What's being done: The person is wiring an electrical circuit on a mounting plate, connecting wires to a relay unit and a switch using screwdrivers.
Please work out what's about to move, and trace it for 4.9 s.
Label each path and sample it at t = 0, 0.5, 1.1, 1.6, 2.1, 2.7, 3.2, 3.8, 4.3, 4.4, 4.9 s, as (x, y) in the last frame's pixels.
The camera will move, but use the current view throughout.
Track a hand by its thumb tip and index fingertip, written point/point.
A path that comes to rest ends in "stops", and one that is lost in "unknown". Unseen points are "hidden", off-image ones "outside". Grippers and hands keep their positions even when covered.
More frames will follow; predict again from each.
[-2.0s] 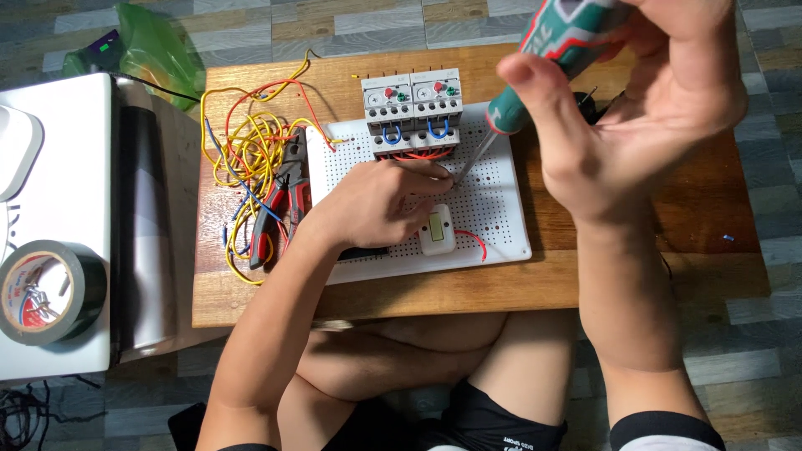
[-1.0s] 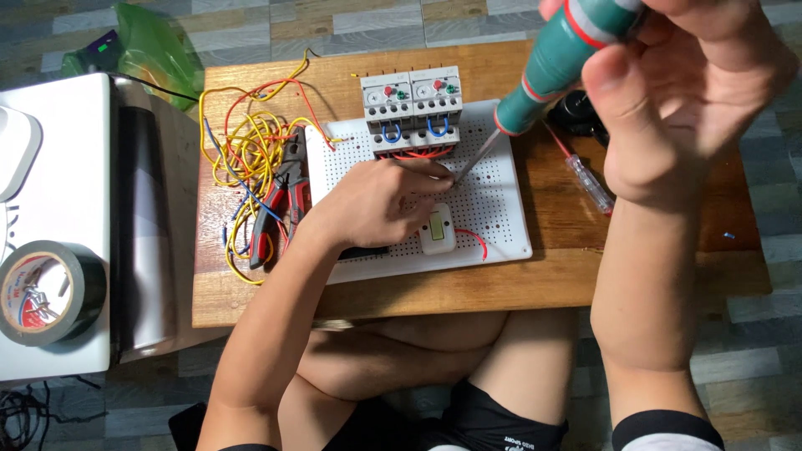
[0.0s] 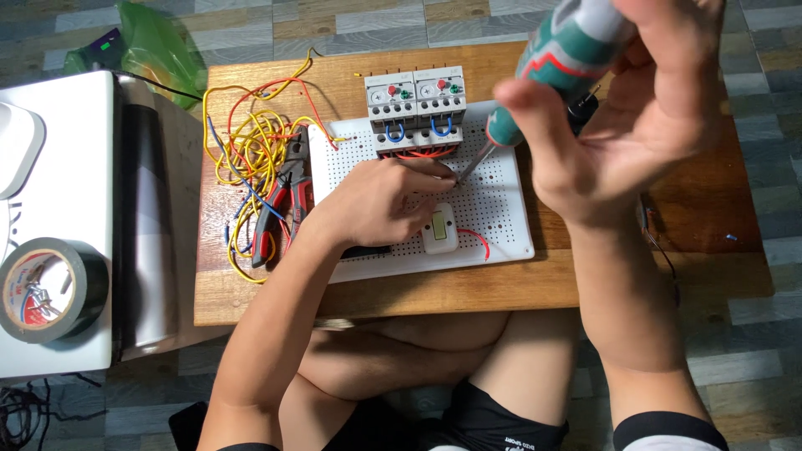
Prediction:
large green and red screwdriver: (508, 124) (519, 117) (514, 119) (505, 125) (505, 122) (519, 106) (508, 123) (517, 119) (527, 110) (526, 117) (514, 121)
right hand: (507, 71)/outside (542, 62)/(642, 2) (539, 69)/(636, 11) (553, 93)/(616, 9) (564, 89)/(612, 4) (587, 65)/outside (506, 59)/(600, 10) (539, 54)/outside (541, 38)/outside (534, 62)/outside (518, 61)/(616, 3)

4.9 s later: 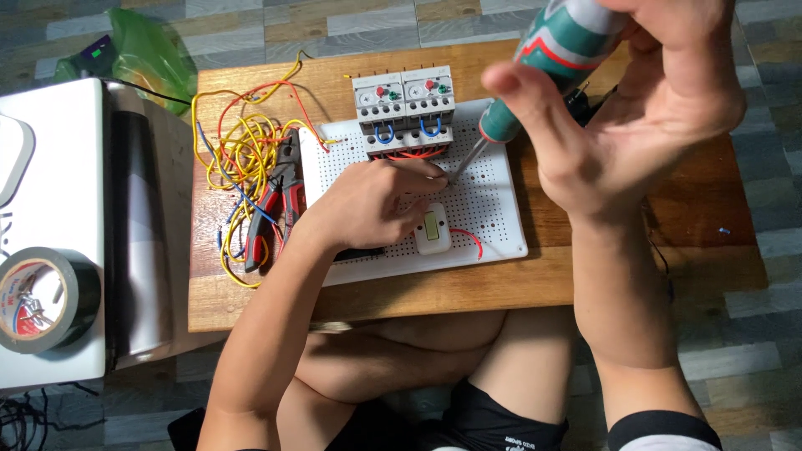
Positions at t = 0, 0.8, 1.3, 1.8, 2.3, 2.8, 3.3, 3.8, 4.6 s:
large green and red screwdriver: (500, 119) (502, 114) (490, 128) (509, 102) (513, 104) (501, 116) (501, 113) (507, 110) (498, 118)
right hand: (502, 61)/(593, 1) (557, 82)/outside (460, 87)/outside (515, 35)/outside (559, 38)/outside (520, 69)/outside (560, 70)/outside (564, 69)/outside (549, 67)/(594, 4)

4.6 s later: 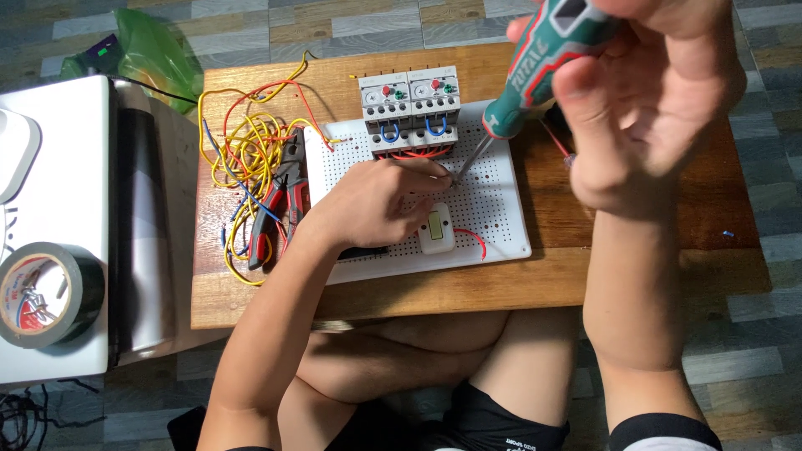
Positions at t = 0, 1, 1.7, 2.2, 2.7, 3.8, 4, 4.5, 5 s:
right hand: (555, 65)/(601, 2) (567, 89)/outside (510, 73)/outside (545, 66)/outside (550, 86)/outside (567, 85)/outside (513, 82)/outside (515, 70)/outside (539, 77)/outside

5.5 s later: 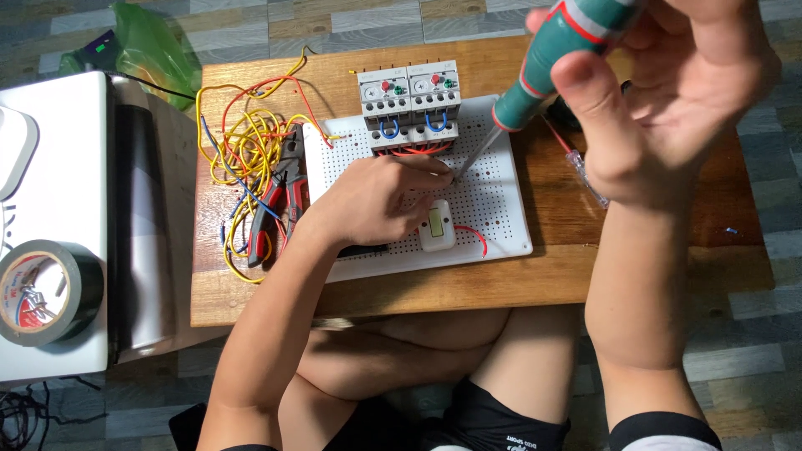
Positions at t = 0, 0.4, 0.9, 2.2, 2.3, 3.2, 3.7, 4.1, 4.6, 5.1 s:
large green and red screwdriver: (514, 106) (602, 84) (578, 103) (522, 143) (521, 144) (524, 136) stops
small clear and red tester screwdriver: (578, 164) (578, 164) (578, 164) (578, 164) (578, 164) (578, 164) (578, 164) (578, 164) (578, 164) (600, 169)
left hand: (424, 207)/(442, 189) (426, 206)/(450, 193) (433, 216)/(453, 203) (437, 221)/(451, 200) (438, 216)/(449, 191) (251, 65)/(258, 53) (283, 73)/(287, 54) (286, 125)/(298, 121) (287, 325)/(285, 306) (294, 336)/(286, 316)
right hand: (551, 65)/outside (758, 18)/outside outside/(614, 9) (495, 79)/(505, 51) (494, 78)/(506, 47) (462, 193)/(454, 178) (517, 204)/(520, 179) (488, 260)/(479, 253) (482, 260)/(477, 247) (602, 198)/(615, 172)

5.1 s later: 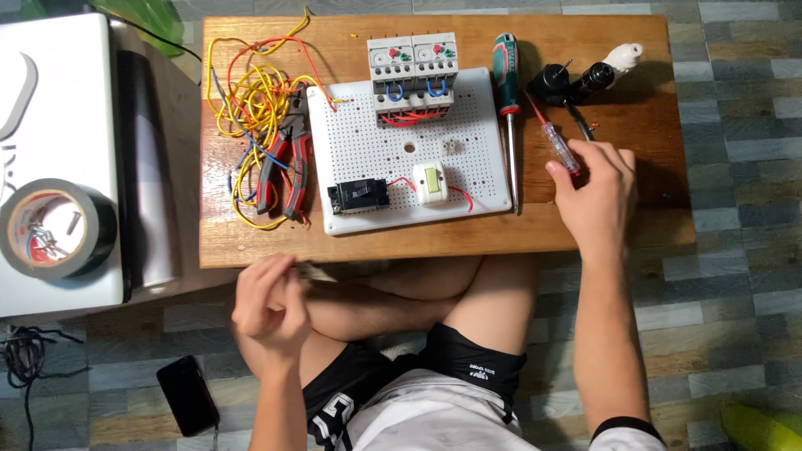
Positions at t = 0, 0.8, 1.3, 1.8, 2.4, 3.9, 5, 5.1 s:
small clear and red tester screwdriver: (556, 142) (449, 87) (448, 93) (452, 101) (451, 104) stops
short red switch wire: (465, 193) hidden hidden hidden hidden hidden (429, 178) (428, 179)
left hand: (295, 274)/(290, 255) (445, 213)/(446, 209) (447, 206)/(451, 199) (453, 205)/(456, 196) (448, 199)/(447, 199) (441, 178)/(449, 167) (434, 183)/(438, 174) (434, 188)/(438, 177)
right hand: (556, 166)/(568, 145) (447, 77)/(446, 20) (443, 86)/(451, 29) (433, 108)/(449, 62) (440, 109)/(447, 83) (441, 106)/(448, 77) (444, 103)/(448, 65) (444, 102)/(450, 66)

